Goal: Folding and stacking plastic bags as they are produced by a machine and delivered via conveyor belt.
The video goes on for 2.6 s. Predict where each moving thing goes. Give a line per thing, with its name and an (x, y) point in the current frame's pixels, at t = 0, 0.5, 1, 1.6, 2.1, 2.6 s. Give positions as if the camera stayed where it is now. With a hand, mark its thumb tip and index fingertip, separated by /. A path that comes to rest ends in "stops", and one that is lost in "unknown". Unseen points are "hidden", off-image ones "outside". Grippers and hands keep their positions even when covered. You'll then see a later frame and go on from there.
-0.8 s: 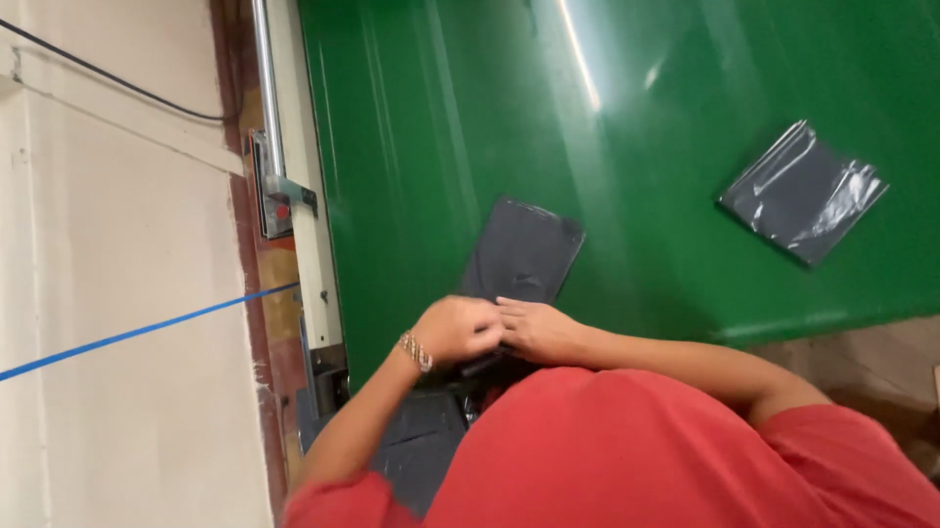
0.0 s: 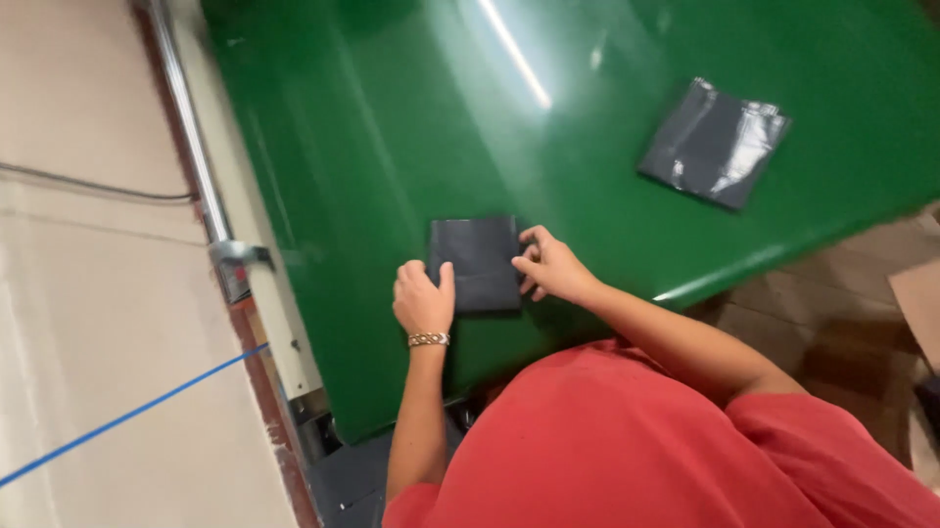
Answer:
folded black plastic bag: (477, 264) (632, 205) (712, 151) (833, 183) outside outside
folded black plastic bag: (714, 144) (714, 144) (747, 166) (799, 202) hidden hidden
left hand: (445, 269)/(424, 270) (597, 200)/(577, 195) (677, 131)/(655, 135) (804, 185)/(803, 165) (847, 287)/(859, 257) (812, 293)/(820, 272)
right hand: (515, 261)/(521, 240) (674, 219)/(698, 190) (749, 165)/(790, 133) (857, 183)/(898, 113) outside outside

